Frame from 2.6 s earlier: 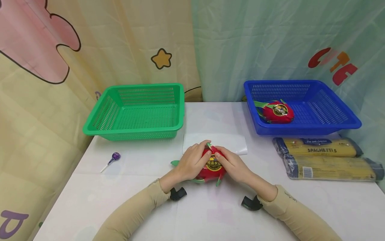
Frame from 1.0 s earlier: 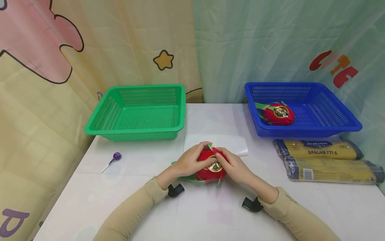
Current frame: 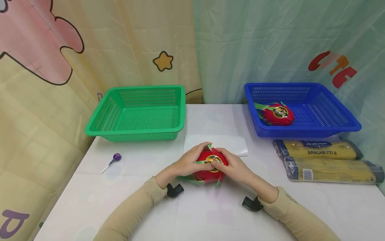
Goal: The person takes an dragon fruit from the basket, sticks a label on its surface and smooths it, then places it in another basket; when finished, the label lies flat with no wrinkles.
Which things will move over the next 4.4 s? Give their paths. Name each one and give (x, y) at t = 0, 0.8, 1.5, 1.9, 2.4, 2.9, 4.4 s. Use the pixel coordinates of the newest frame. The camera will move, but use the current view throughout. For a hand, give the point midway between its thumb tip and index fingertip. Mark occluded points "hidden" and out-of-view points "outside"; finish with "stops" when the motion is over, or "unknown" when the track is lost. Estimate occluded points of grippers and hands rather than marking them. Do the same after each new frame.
red dragon fruit with green leaves: (210, 166) (210, 166) (212, 167) (211, 167) (211, 167) (212, 167) (222, 174)
round black and gold label sticker: (214, 163) (213, 164) (213, 167) (214, 167) (214, 167) (213, 166) (223, 177)
left hand: (212, 155) (212, 157) (215, 160) (215, 161) (215, 161) (214, 159) (224, 167)
right hand: (210, 156) (212, 157) (211, 157) (212, 156) (213, 155) (212, 156) (219, 166)

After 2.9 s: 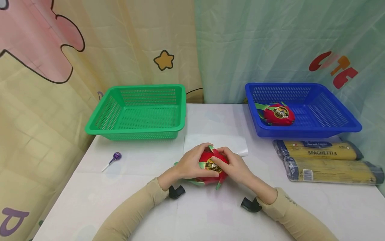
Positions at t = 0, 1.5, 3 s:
red dragon fruit with green leaves: (212, 167) (222, 174) (321, 108)
round black and gold label sticker: (214, 166) (223, 177) (325, 110)
left hand: (214, 158) (225, 167) (258, 127)
right hand: (212, 156) (219, 165) (334, 97)

